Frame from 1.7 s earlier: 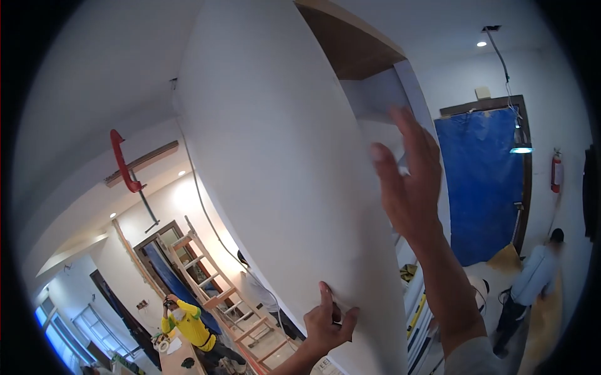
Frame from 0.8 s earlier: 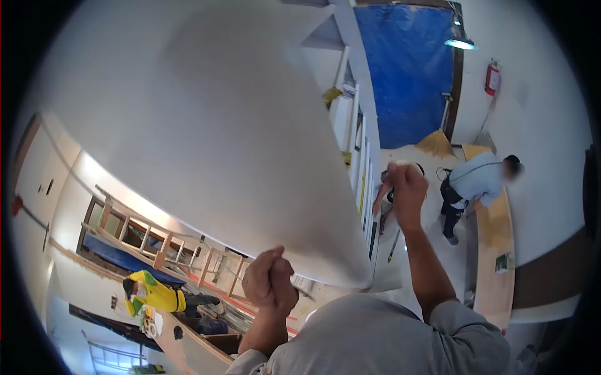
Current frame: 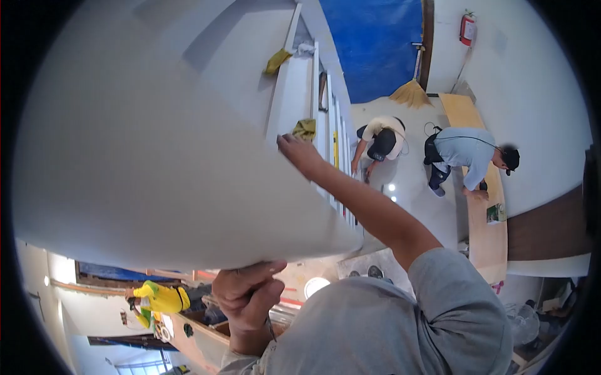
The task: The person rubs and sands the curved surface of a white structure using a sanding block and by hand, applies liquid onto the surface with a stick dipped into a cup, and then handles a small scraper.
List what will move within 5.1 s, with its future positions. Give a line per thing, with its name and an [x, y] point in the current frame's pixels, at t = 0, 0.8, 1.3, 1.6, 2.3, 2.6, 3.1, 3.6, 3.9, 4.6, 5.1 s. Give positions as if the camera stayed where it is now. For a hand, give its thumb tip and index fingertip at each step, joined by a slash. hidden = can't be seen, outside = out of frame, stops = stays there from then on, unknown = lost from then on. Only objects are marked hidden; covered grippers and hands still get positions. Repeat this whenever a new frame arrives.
clear plastic cup: [287, 158] [352, 172] [406, 270] [400, 280] [384, 271] [377, 276] [368, 282] [374, 277] [377, 272] [374, 248] [363, 272]
thin blue paintbrush: hidden [331, 176] [388, 283] [384, 293] [377, 297] [371, 301] [360, 300] [346, 300] [346, 294] outside hidden
small metal scraper: [270, 328] [290, 348] [356, 328] [370, 322] [348, 333] [340, 337] [339, 336] [337, 336] [335, 337] outside hidden
flat wooden stirring stick: hidden [335, 179] [383, 282] [384, 281] [386, 297] [379, 303] [370, 310] [373, 300] [378, 290] [382, 263] [375, 285]
left hand: [268, 284]/[270, 262] [298, 305]/[296, 290] [372, 294]/[363, 264] [386, 290]/[380, 276] [362, 300]/[378, 296] [359, 307]/[372, 304] [357, 316]/[364, 311] [353, 303]/[347, 301] [348, 300]/[340, 297] outside unknown
right hand: [290, 159]/[280, 140] [350, 190]/[357, 156] [396, 281]/[418, 257] [391, 287]/[411, 266] [374, 285]/[396, 259] [367, 290]/[388, 264] [359, 297]/[378, 269] [363, 291]/[381, 265] [364, 286]/[387, 257] [362, 271]/[389, 233] [353, 289]/[375, 254]

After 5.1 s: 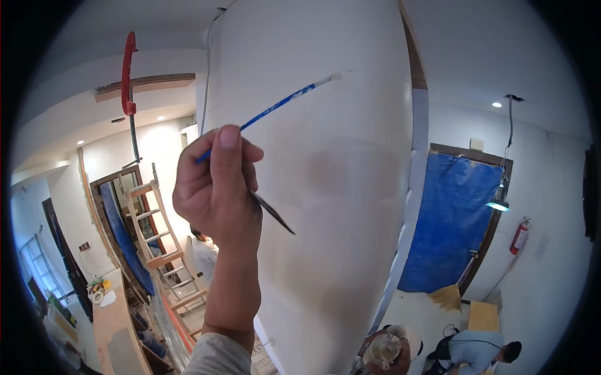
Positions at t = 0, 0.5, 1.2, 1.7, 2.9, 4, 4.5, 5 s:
clear plastic cup: [383, 351] [380, 355] [374, 356] [375, 356] [374, 359] [372, 357] [386, 360] outside
thin blue paintbrush: [272, 108] [290, 99] [284, 98] [261, 97] [361, 97] [346, 93] [397, 313] [411, 366]
small metal scraper: [273, 214] [290, 190] [281, 184] [261, 193] [366, 197] [359, 182] [361, 358] hidden
flat wooden stirring stick: [386, 362] [380, 366] [376, 367] [375, 367] [375, 370] [372, 368] [381, 372] outside
left hand: [224, 129]/[228, 133] [255, 106]/[258, 112] [248, 106]/[250, 112] [219, 114]/[223, 117] [347, 100]/[338, 103] [330, 97]/[323, 100] [365, 324]/[362, 327] [404, 368]/[404, 366]
right hand: [369, 362]/[397, 340] [366, 367]/[390, 347] [363, 367]/[386, 348] [363, 367]/[385, 349] [360, 372]/[385, 352] [358, 369]/[387, 348] [367, 371]/[397, 353] outside/[417, 368]

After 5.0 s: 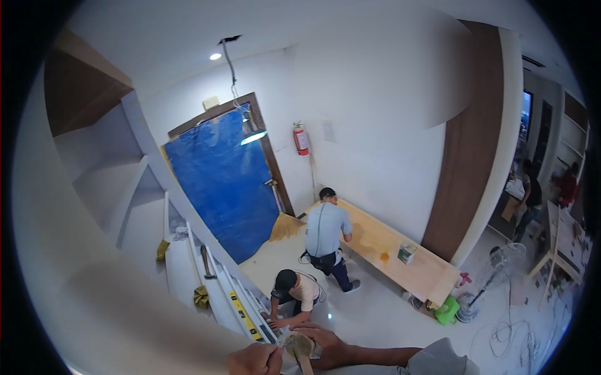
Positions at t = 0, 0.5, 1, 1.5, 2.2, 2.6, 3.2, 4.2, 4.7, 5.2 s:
clear plastic cup: [300, 347] [299, 352] [291, 319] [265, 292] hidden hidden hidden hidden hidden hidden
thin blue paintbrush: [281, 345] [281, 344] [282, 313] [255, 284] hidden hidden hidden hidden hidden hidden
flat wooden stirring stick: [305, 364] [302, 366] [288, 328] [264, 302] hidden hidden hidden hidden hidden hidden
left hand: [277, 352]/[275, 351] [277, 349]/[270, 340] [229, 366]/[227, 358] [216, 362]/[216, 362] [218, 363]/[218, 362] [214, 362]/[218, 369] [213, 365]/[218, 372] stops
right hand: [299, 363]/[294, 333] [296, 366]/[295, 334] [291, 338]/[296, 306] [263, 307]/[268, 283] [203, 321]/[194, 308] [203, 322]/[194, 314] [166, 236]/[166, 239] unknown

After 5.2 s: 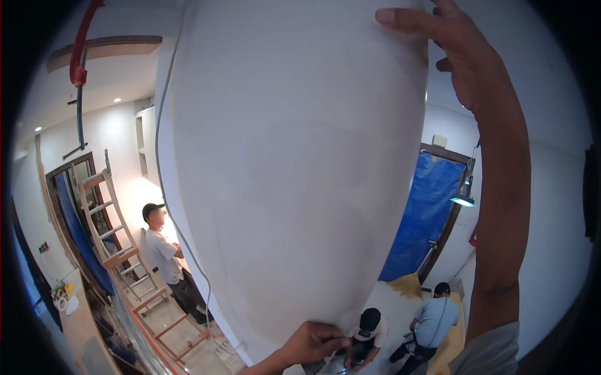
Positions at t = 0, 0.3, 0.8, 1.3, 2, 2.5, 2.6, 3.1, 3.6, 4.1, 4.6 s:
right hand: [370, 10]/[436, 7] [375, 28]/[425, 8] [406, 29]/[424, 2] [449, 28]/[450, 18] [386, 34]/[434, 13] [485, 65]/[479, 54] [493, 79]/[487, 70] [416, 31]/[448, 14] [381, 35]/[432, 9] [494, 103]/[487, 91] [391, 266]/[380, 266]

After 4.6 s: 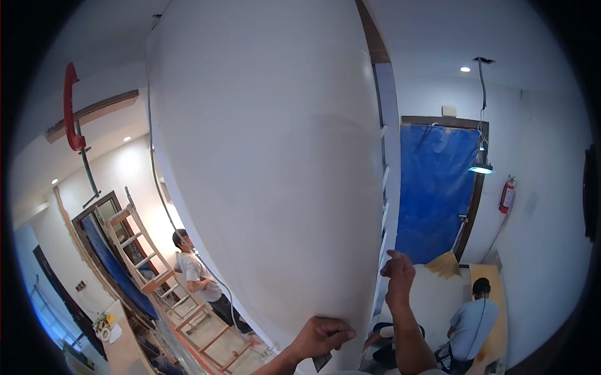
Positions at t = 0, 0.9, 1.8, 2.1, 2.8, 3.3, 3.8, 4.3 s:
small metal scraper: [321, 361] [323, 361] [321, 361] outside outside outside outside outside
left hand: [352, 333]/[351, 337] [352, 334]/[352, 336] [348, 338]/[349, 337] [328, 365]/[326, 366] outside outside outside outside
right hand: [397, 254]/[388, 255] [384, 287]/[373, 288] [376, 308]/[375, 306] [382, 340]/[381, 343] [373, 321]/[371, 313] [375, 317]/[364, 315] [377, 313]/[361, 323] [384, 316]/[375, 320]

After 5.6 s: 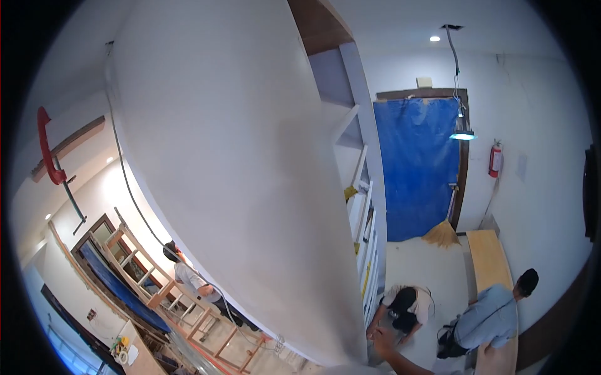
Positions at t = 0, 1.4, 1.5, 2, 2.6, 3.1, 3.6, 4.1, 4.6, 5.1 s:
left hand: [304, 363]/[302, 363] outside outside outside outside outside [311, 371]/[312, 368] [307, 351]/[308, 350] outside outside
right hand: [374, 330]/[371, 332] outside outside outside outside outside [384, 294]/[385, 289] [348, 252]/[348, 252] [345, 246]/[348, 248] [363, 249]/[366, 251]

